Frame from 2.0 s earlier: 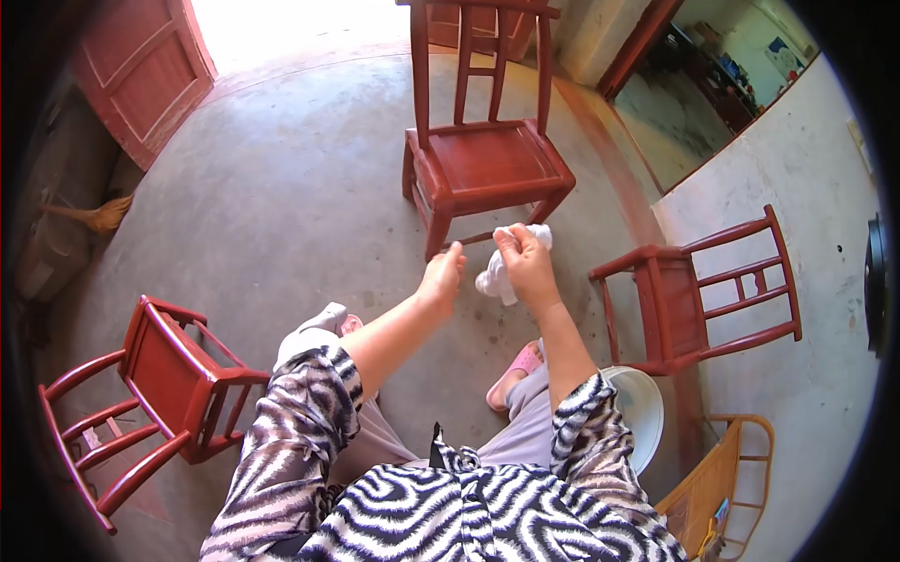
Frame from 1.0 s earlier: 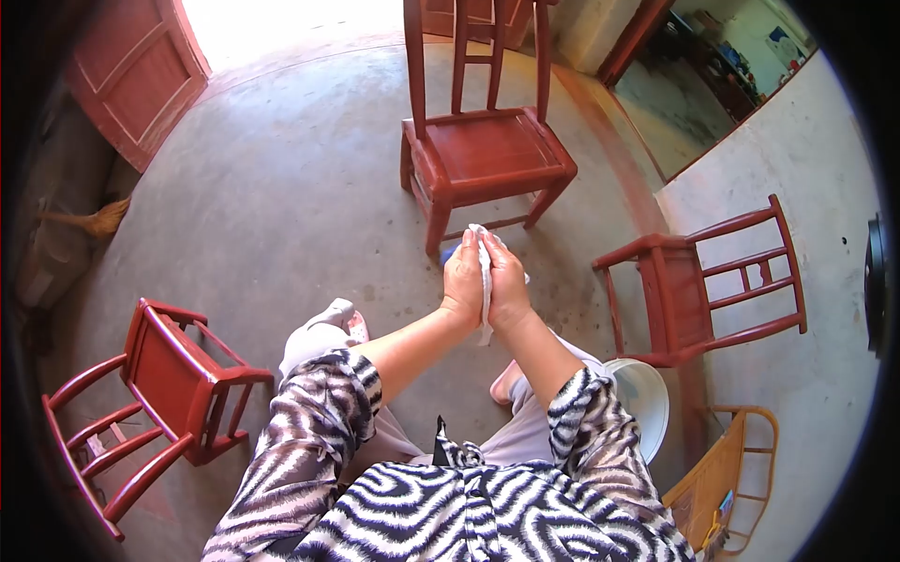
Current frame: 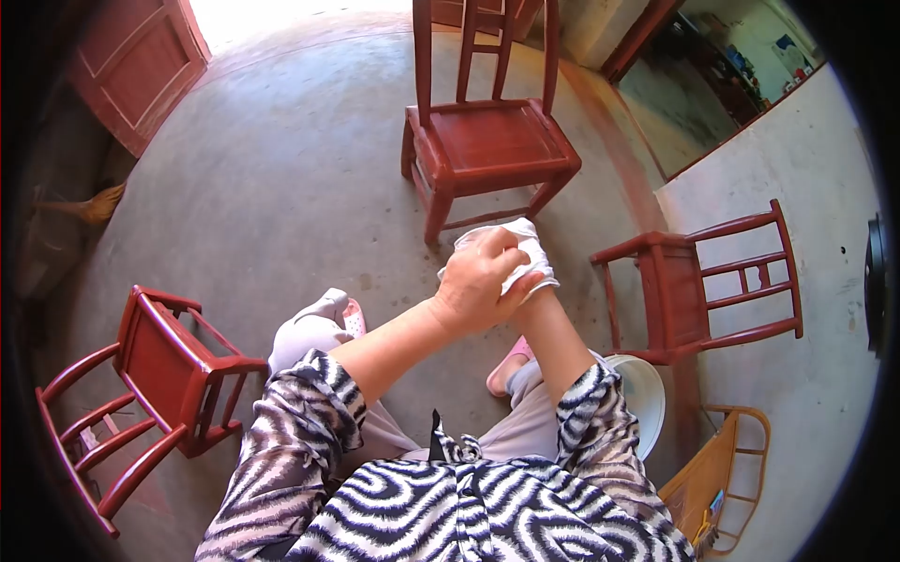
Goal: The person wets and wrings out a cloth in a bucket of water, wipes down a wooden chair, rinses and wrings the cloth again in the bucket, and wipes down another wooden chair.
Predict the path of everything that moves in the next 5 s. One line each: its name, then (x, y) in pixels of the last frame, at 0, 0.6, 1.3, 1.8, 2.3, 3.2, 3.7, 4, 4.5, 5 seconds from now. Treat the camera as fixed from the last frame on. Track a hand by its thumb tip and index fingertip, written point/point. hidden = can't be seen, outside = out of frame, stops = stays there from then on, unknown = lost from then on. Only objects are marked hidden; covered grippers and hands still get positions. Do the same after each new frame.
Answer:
white cloth with blue trim: (517, 253) (515, 273) (522, 267) (526, 261) (524, 263) (522, 255) (527, 251) (524, 252) (525, 253) (524, 267)
left hand: (537, 273)/(524, 258) (491, 232)/(492, 273) (524, 253)/(518, 265) (542, 284)/(533, 242) (551, 304)/(536, 236) (541, 323)/(557, 290) (537, 322)/(559, 296) (544, 318)/(570, 304) (543, 319)/(567, 304) (485, 233)/(488, 230)
right hand: (508, 225)/(480, 227) (508, 225)/(465, 247) (515, 228)/(482, 223) (523, 223)/(483, 208) (534, 228)/(495, 212) (547, 217)/(520, 198) (545, 219)/(519, 202) (544, 218)/(519, 205) (543, 219)/(517, 207) (541, 221)/(512, 207)

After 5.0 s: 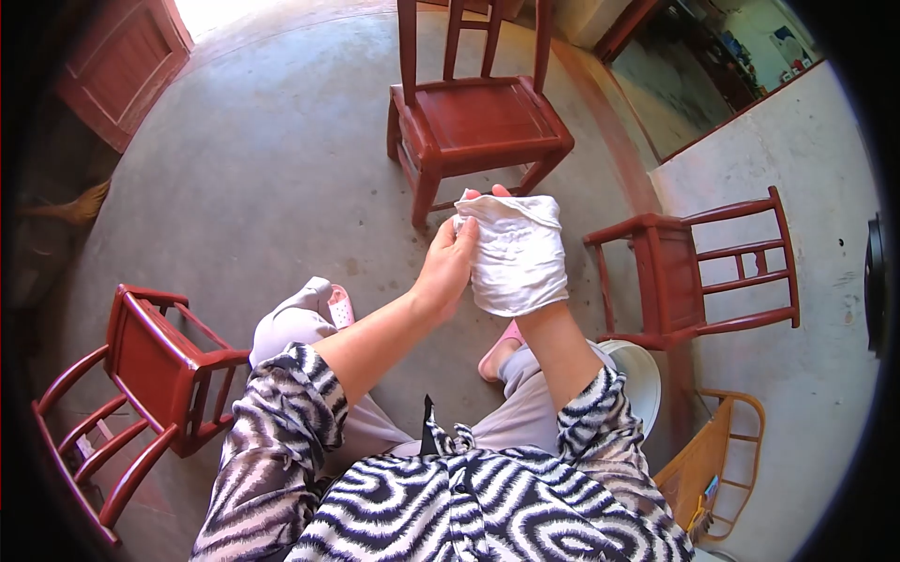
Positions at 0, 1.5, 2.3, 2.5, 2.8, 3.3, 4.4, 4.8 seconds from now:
white cloth with blue trim: (515, 253) (445, 270) (450, 290) (446, 297) (449, 305) (456, 317) stops
left hand: (472, 217)/(476, 214) (447, 199)/(507, 209) (463, 205)/(529, 226) (464, 205)/(530, 224) (467, 211)/(532, 237) (489, 222)/(532, 238) (476, 224)/(521, 237) (476, 223)/(518, 242)
right hand: (532, 205)/(501, 190) (596, 216)/(563, 268) (590, 210)/(571, 255) (585, 208)/(564, 256) (584, 209)/(560, 261) stops

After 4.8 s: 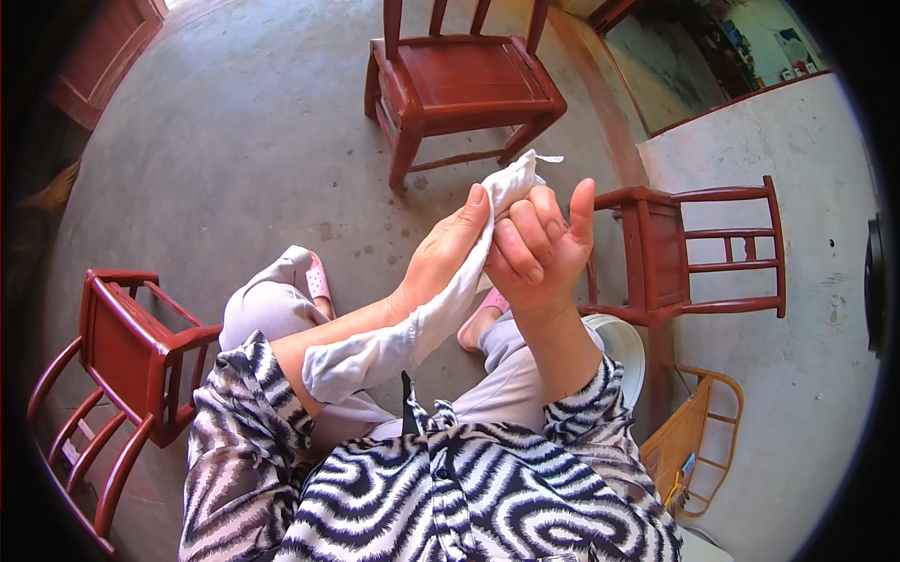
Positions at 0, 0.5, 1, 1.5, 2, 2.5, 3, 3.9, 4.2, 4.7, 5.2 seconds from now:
white cloth with blue trim: (447, 298) (448, 297) (442, 291) (440, 292) (445, 285) (427, 269) (483, 220) (555, 180) (585, 181) (497, 170) (393, 176)
red wooden chair: (464, 62) (464, 62) (464, 62) (464, 62) (464, 62) (464, 62) (464, 62) (467, 59) (434, 108) (397, 170) (387, 150)
left hand: (470, 187)/(516, 210) (464, 185)/(521, 211) (452, 178)/(511, 192) (451, 179)/(515, 193) (448, 173)/(505, 214) (428, 157)/(486, 187) (461, 140)/(473, 138) (414, 122)/(397, 117) (379, 196)/(362, 185) (334, 238)/(300, 233) (241, 97)/(268, 90)
right hand: (593, 183)/(565, 238) (596, 182)/(560, 237) (602, 180)/(569, 219) (606, 180)/(570, 220) (593, 194)/(509, 224) (546, 199)/(456, 194) (531, 193)/(488, 165) (613, 173)/(588, 139) (643, 173)/(626, 151) (519, 143)/(496, 137) (343, 182)/(362, 170)

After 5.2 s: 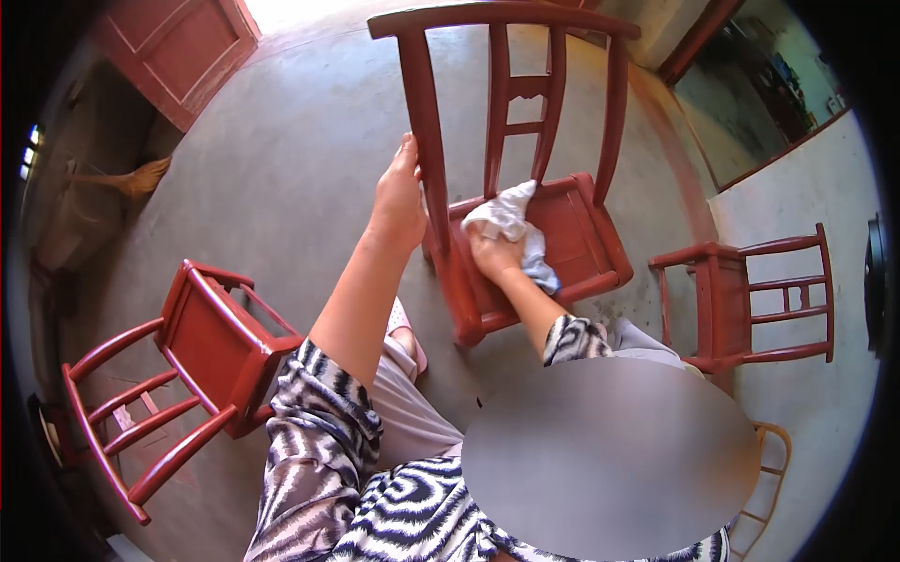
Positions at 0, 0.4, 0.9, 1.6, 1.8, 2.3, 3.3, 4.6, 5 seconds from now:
white cloth with blue trim: (512, 225) (497, 270) (483, 242) (467, 261) (471, 278) (491, 232) (442, 191) (557, 3) (622, 23)
red wooden chair: (523, 204) (518, 211) (508, 215) (507, 213) (508, 212) (514, 206) (513, 209) (517, 193) (516, 193)
left hand: (409, 138)/(424, 136) (398, 144)/(419, 138) (403, 136)/(420, 132) (393, 139)/(419, 131) (390, 143)/(419, 135) (397, 143)/(421, 135) (355, 160)/(371, 159) (438, 150)/(423, 142) (437, 139)/(426, 138)
right hand: (470, 225)/(483, 216) (473, 297)/(478, 296) (445, 258)/(450, 249) (433, 295)/(429, 278) (442, 317)/(445, 307) (533, 199)/(498, 198) (433, 229)/(423, 206) outside/(538, 4) (614, 22)/(617, 16)

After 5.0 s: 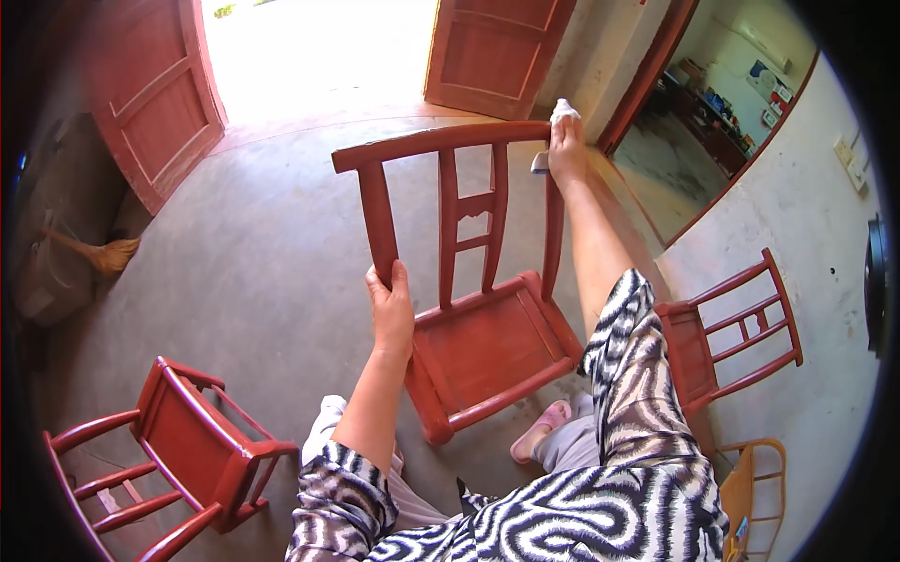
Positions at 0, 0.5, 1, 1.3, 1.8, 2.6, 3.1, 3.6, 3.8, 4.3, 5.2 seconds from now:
white cloth with blue trim: (561, 124) (548, 304) (520, 146) (499, 180) (492, 276) (439, 241) (446, 329) (452, 167) (467, 226) (471, 291) (486, 228)
right hand: (554, 125)/(557, 117) (546, 295)/(555, 277) (489, 159)/(497, 143) (482, 206)/(487, 185) (491, 279)/(490, 264) (445, 270)/(436, 244) (451, 318)/(442, 310) (454, 209)/(458, 172) (464, 259)/(462, 226) (473, 320)/(462, 294) (494, 270)/(484, 242)

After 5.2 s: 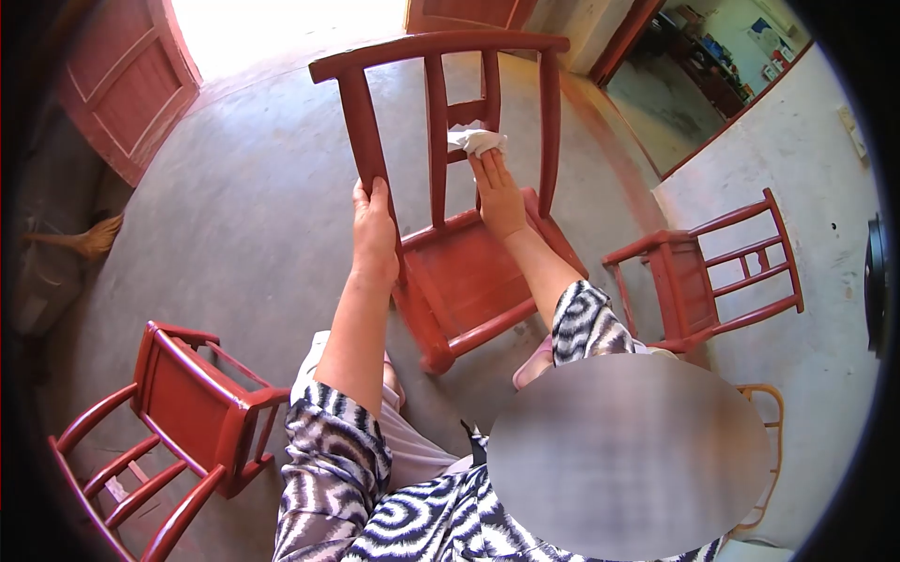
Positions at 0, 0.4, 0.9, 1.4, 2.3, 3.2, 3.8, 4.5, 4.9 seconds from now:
white cloth with blue trim: (475, 140) (472, 204) (469, 186) (444, 248) (441, 286) (492, 222) (509, 268) (513, 198) (529, 240)
right hand: (486, 185)/(474, 155) (487, 225)/(474, 204) (473, 213)/(468, 202) (458, 248)/(444, 239) (468, 322)/(454, 305) (498, 239)/(498, 214) (524, 263)/(517, 255) (510, 213)/(512, 194) (529, 260)/(527, 244)

